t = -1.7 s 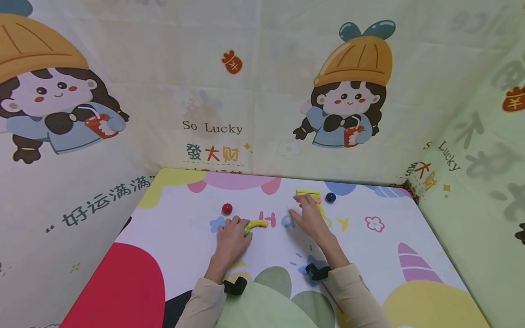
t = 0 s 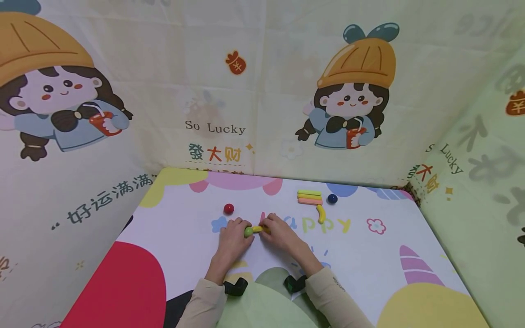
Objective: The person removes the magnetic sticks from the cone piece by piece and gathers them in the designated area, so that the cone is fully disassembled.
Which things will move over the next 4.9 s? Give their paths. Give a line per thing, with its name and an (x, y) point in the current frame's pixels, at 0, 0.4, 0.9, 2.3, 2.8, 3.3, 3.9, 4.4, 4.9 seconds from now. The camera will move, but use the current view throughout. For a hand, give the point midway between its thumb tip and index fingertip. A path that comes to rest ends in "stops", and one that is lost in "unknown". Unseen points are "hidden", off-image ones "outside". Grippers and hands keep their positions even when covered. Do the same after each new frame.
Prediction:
yellow curved magnetic stick: (258, 229) (259, 230) (258, 229) (270, 218) (284, 212) (298, 209) (303, 210) (310, 208) (313, 208)
right hand: (259, 232) (260, 233) (260, 233) (270, 222) (284, 217) (299, 213) (307, 216) (312, 213) (316, 212)

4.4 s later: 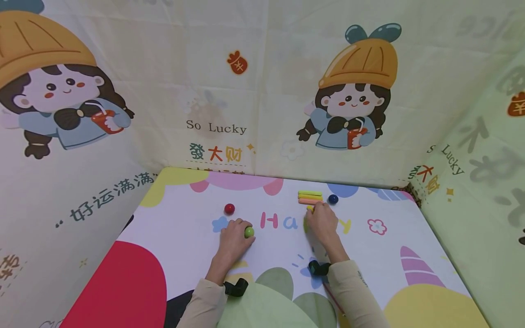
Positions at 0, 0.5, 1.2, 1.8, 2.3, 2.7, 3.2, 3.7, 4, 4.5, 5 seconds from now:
left hand: (252, 234) (252, 234) (251, 234) (244, 234) (240, 236) (244, 235) (249, 236) stops
right hand: (313, 214) (317, 212) (318, 213) (306, 209) (294, 213) (282, 217) (267, 225) (255, 234) stops

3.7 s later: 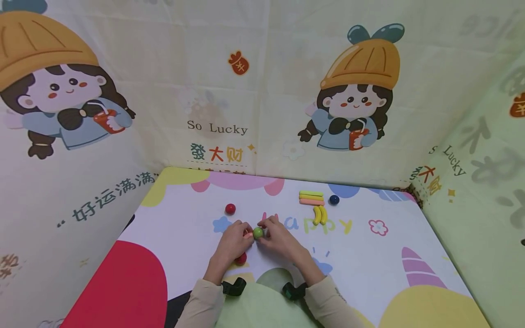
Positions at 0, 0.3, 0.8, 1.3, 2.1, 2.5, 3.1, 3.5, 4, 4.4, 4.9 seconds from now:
green magnetic ball: (258, 233) (257, 232) (258, 232) (260, 231) (281, 216) (296, 210) (319, 206) (330, 206) (340, 208) stops
right hand: (257, 236) (255, 235) (256, 236) (257, 234) (279, 219) (295, 212) (320, 207) (330, 207) (342, 209) stops

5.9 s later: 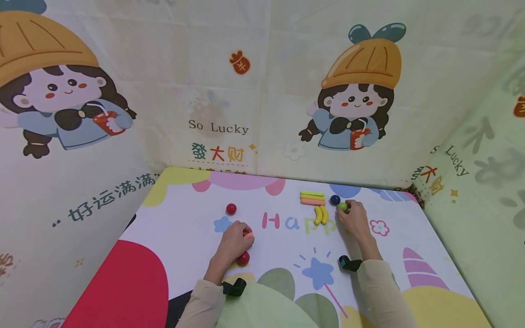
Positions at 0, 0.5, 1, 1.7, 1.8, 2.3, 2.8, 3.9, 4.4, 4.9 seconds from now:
pink curved magnetic stick: (249, 236) (249, 236) (247, 235) (244, 240) (244, 240) (250, 239) (257, 237) (261, 237) (260, 238) (263, 234)
red magnetic ball: (244, 258) (244, 258) (244, 258) (243, 259) (243, 259) (242, 254) (244, 248) (250, 241) stops
left hand: (251, 239) (251, 239) (250, 236) (244, 250) (244, 255) (244, 258) (248, 251) (255, 244) stops
right hand: (345, 207) (345, 207) (343, 202) (319, 202) (316, 203) (302, 209) (287, 217) (260, 238) stops

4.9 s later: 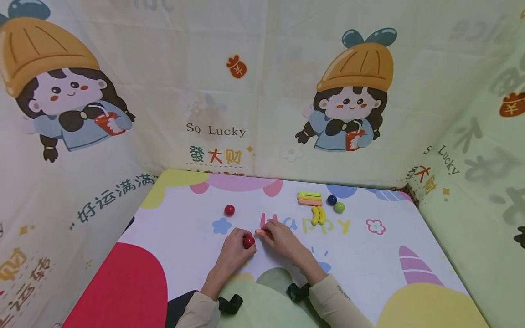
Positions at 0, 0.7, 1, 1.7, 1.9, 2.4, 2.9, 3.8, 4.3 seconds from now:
pink curved magnetic stick: (262, 233) (267, 225) (275, 218) (290, 211) (295, 209) (301, 208) (306, 208) stops
red magnetic ball: (249, 241) (248, 240) (248, 240) (248, 240) (248, 240) (248, 240) (248, 239) (244, 234) (234, 220)
left hand: (252, 244) (252, 243) (252, 243) (251, 242) (251, 242) (251, 242) (252, 243) (247, 235) (235, 222)
right hand: (258, 238) (265, 228) (273, 222) (290, 213) (295, 212) (302, 213) (308, 212) (309, 210) (305, 212)

